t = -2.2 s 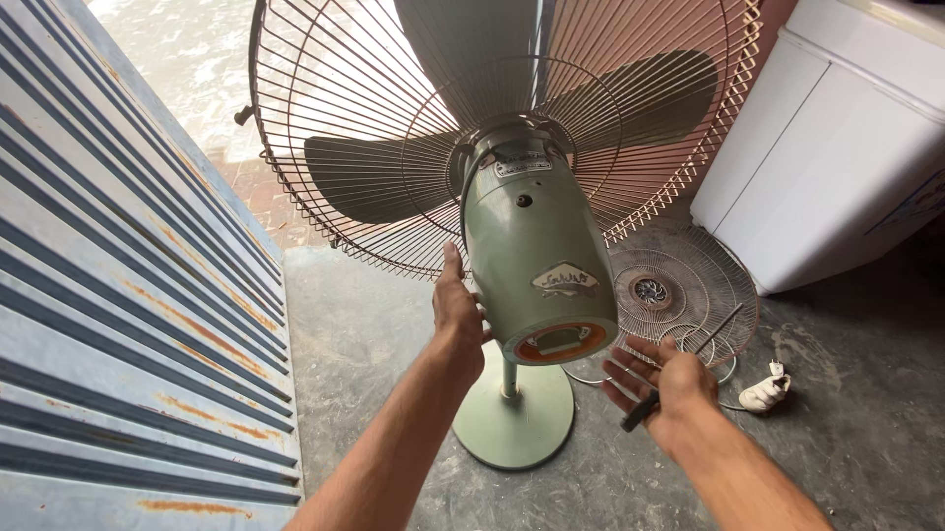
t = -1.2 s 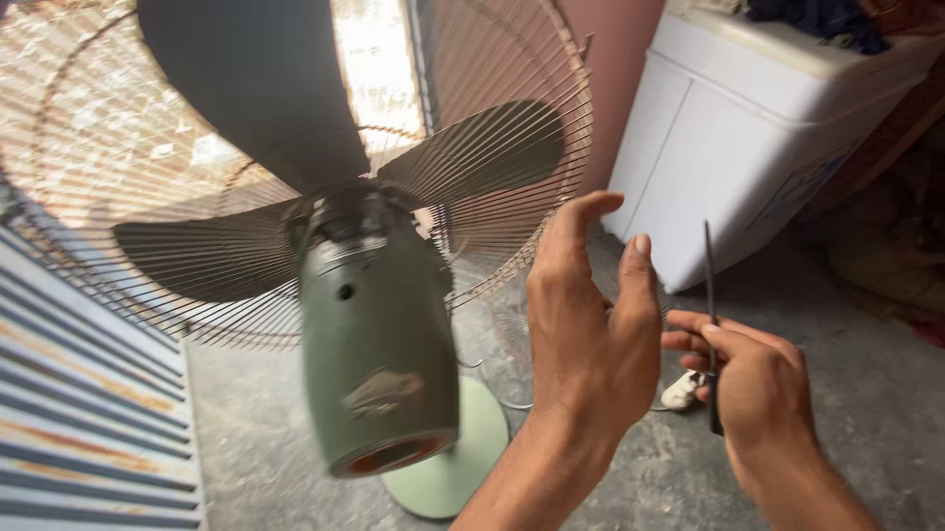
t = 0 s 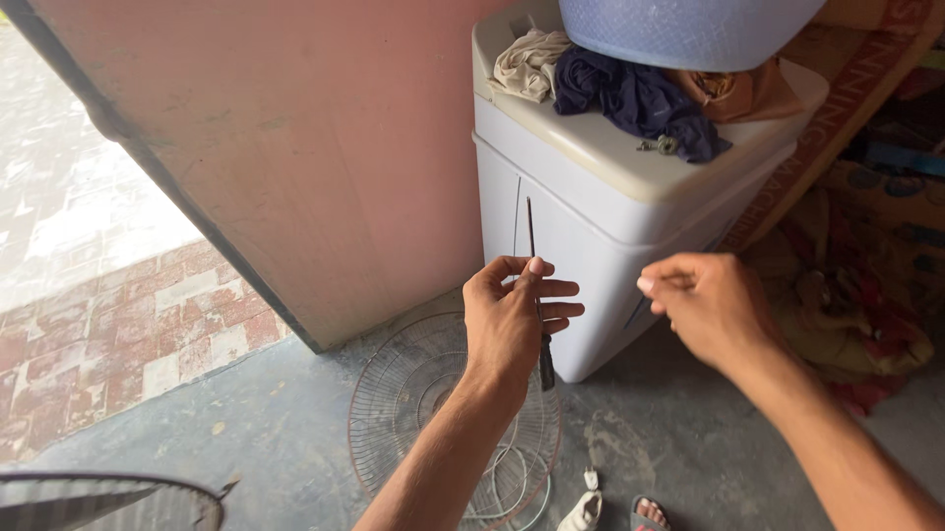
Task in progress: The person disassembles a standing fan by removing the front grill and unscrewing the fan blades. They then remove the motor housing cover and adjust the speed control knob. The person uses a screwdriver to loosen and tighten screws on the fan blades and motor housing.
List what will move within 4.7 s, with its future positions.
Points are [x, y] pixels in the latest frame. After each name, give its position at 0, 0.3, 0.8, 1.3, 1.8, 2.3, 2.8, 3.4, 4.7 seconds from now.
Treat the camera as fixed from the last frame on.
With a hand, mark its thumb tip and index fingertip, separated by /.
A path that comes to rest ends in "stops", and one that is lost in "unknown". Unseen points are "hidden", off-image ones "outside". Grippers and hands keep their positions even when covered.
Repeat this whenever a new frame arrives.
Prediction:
black-handled screwdriver: [539, 302] [569, 238] [551, 212] [464, 275] outside outside outside outside outside
round green fan knob: [666, 145] [666, 145] [640, 96] [551, 173] outside outside outside hidden hidden
left hand: [539, 254]/[550, 273] [561, 195]/[568, 210] [536, 170]/[547, 183] [441, 238]/[460, 243] outside outside outside outside outside
right hand: [645, 282]/[644, 280] [639, 180]/[636, 167] [613, 142]/[609, 135] [548, 184]/[537, 180] [203, 458]/[191, 433] outside outside outside outside

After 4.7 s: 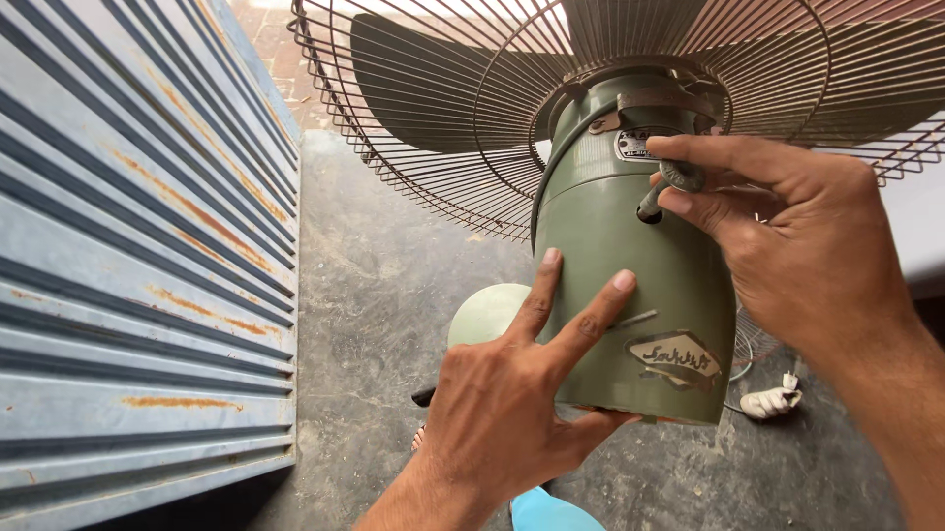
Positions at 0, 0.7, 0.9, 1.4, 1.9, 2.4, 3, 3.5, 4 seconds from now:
black-handled screwdriver: [534, 357] [521, 349] [534, 361] [546, 330] [545, 331] [546, 329] stops
round green fan knob: [678, 176] [675, 178] [683, 178] [681, 159] [686, 165] [697, 166] [690, 176] [696, 172] [702, 175]
left hand: [637, 418]/[623, 272] [626, 409]/[602, 248] [609, 409]/[603, 260] [648, 401]/[553, 239] [668, 430]/[547, 233] [667, 429]/[543, 229] [671, 434]/[546, 229] stops
right hand: [667, 200]/[652, 155] [687, 195]/[651, 162] [697, 196]/[653, 165] [659, 207]/[668, 140] [655, 208]/[678, 133] [664, 146]/[729, 178] [648, 170]/[695, 136] [705, 188]/[688, 139] [675, 177]/[764, 222]

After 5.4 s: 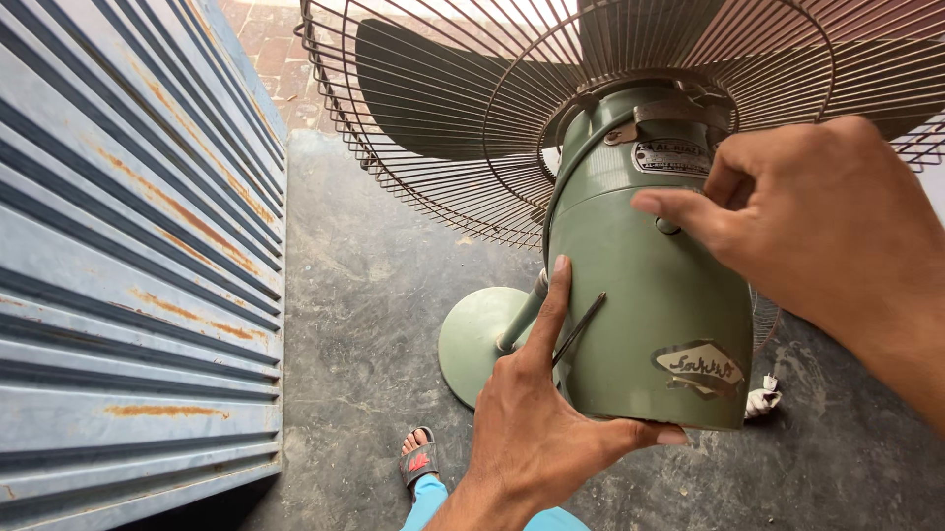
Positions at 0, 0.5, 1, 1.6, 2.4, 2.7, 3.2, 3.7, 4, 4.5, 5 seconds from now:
round green fan knob: [673, 221] [682, 203] [692, 207] [675, 226] [698, 213] [673, 218] [673, 226] [681, 217] [699, 211] [689, 216] hidden
right hand: [666, 208]/[724, 214] [641, 215]/[697, 215] [645, 218]/[681, 197] [664, 199]/[746, 255] [645, 220]/[682, 198] [659, 194]/[739, 248] [658, 204]/[737, 244] [677, 177]/[770, 242] [596, 149]/[603, 121] [685, 218]/[679, 184] [653, 215]/[707, 245]

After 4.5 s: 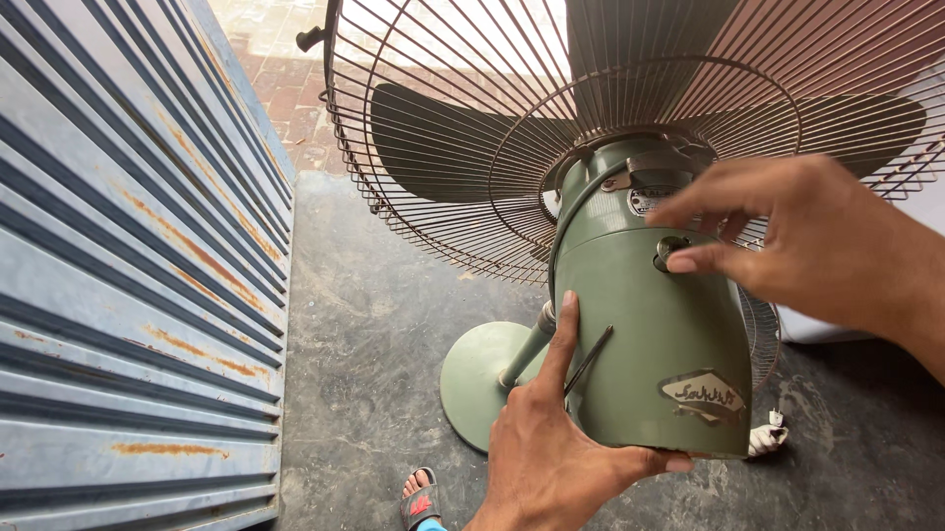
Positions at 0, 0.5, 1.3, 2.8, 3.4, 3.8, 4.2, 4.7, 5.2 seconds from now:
right hand: [671, 250]/[665, 219] [642, 248]/[693, 274] [640, 247]/[713, 276] [644, 240]/[701, 292] [670, 276]/[667, 223] [633, 222]/[668, 226] [629, 224]/[667, 231] [639, 245]/[671, 229] [703, 258]/[708, 202]

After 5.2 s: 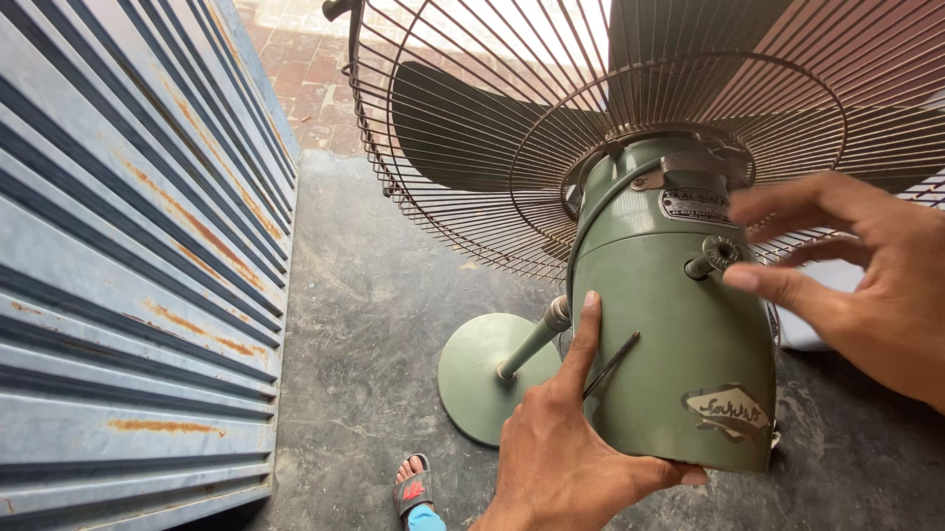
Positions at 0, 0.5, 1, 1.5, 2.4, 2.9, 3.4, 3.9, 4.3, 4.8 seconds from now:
round green fan knob: [718, 254] [726, 260] [736, 260] [704, 267] [712, 252] [695, 252] [725, 251] [719, 249] [721, 245] [721, 254]
left hand: [698, 482]/[580, 295] [705, 490]/[587, 300] [709, 489]/[588, 298] [708, 485]/[584, 297] [705, 485]/[577, 302] [706, 483]/[574, 300] [712, 488]/[583, 298] [710, 487]/[583, 298] [709, 483]/[583, 297] [717, 488]/[584, 298]
right hand: [737, 273]/[743, 215] [693, 255]/[737, 252] [676, 264]/[712, 231] [693, 270]/[741, 241] [682, 260]/[743, 279] [697, 233]/[767, 295] [684, 245]/[737, 283] [706, 268]/[765, 272] [703, 257]/[766, 277] [730, 237]/[763, 222]

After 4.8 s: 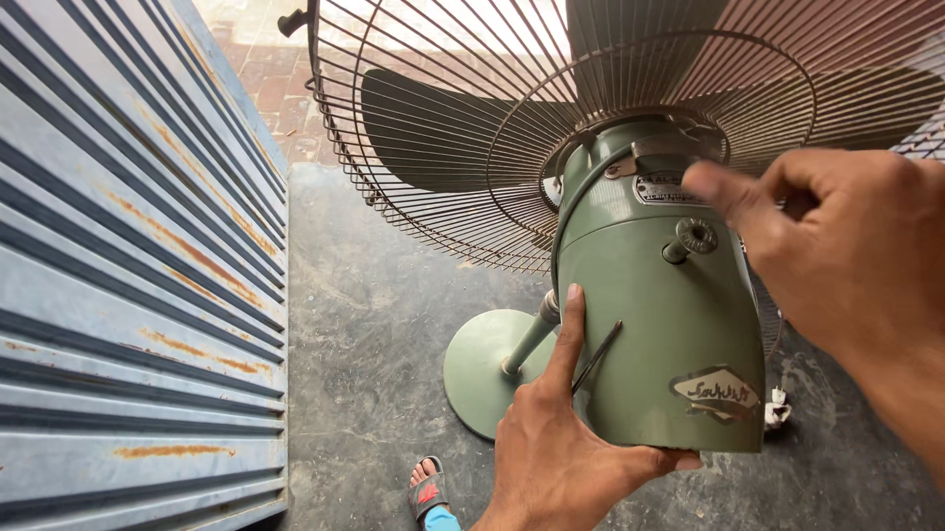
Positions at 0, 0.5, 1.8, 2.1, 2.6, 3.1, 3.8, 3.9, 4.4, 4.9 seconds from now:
round green fan knob: [694, 236] [694, 235] [686, 242] [678, 252] [679, 257] [681, 258] [684, 246] [681, 256] [683, 251] [695, 237]
right hand: [701, 219]/[735, 202] [658, 244]/[680, 202] [659, 241]/[714, 209] [664, 228]/[717, 248] [667, 235]/[730, 254] [677, 239]/[738, 270] [679, 228]/[738, 288] [658, 231]/[706, 237] [659, 234]/[702, 228] [683, 226]/[710, 226]

